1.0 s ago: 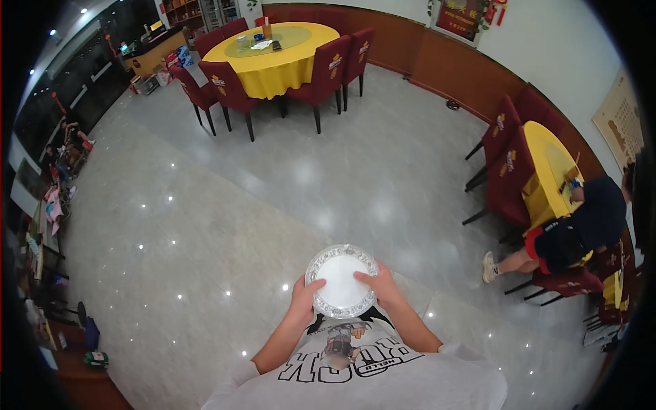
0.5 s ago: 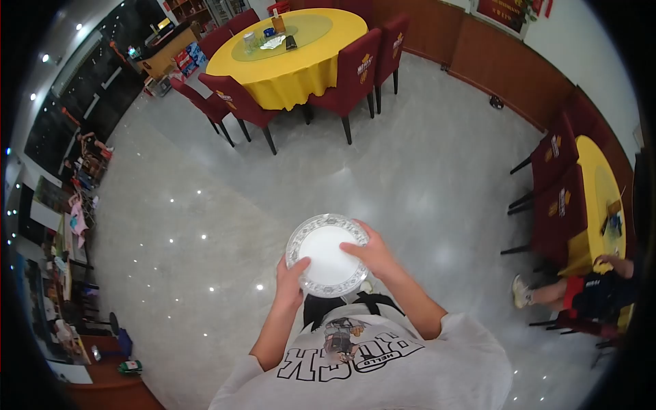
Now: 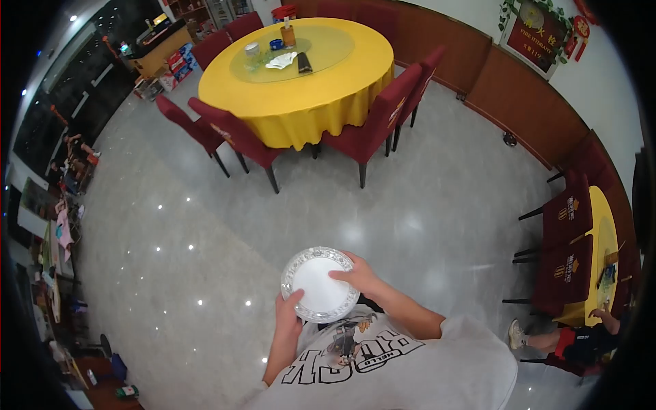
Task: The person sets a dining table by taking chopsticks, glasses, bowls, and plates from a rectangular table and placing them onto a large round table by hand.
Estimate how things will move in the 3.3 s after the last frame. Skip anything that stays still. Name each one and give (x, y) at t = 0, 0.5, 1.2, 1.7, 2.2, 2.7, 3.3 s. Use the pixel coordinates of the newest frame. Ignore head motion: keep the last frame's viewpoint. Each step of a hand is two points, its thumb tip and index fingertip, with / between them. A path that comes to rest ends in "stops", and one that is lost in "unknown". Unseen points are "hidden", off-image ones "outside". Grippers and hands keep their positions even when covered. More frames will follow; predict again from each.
stack of white plates with patterned rims: (320, 284) (335, 142) (329, 57) (327, 50) stops
left hand: (302, 290)/(300, 279) (320, 139)/(320, 140) (317, 57)/(318, 59) (314, 50)/(318, 52) (312, 47)/(315, 50) (313, 48)/(312, 54) (313, 47)/(310, 52)
right hand: (331, 274)/(331, 256) (344, 135)/(347, 132) (335, 52)/(340, 53) (331, 45)/(335, 46) stops

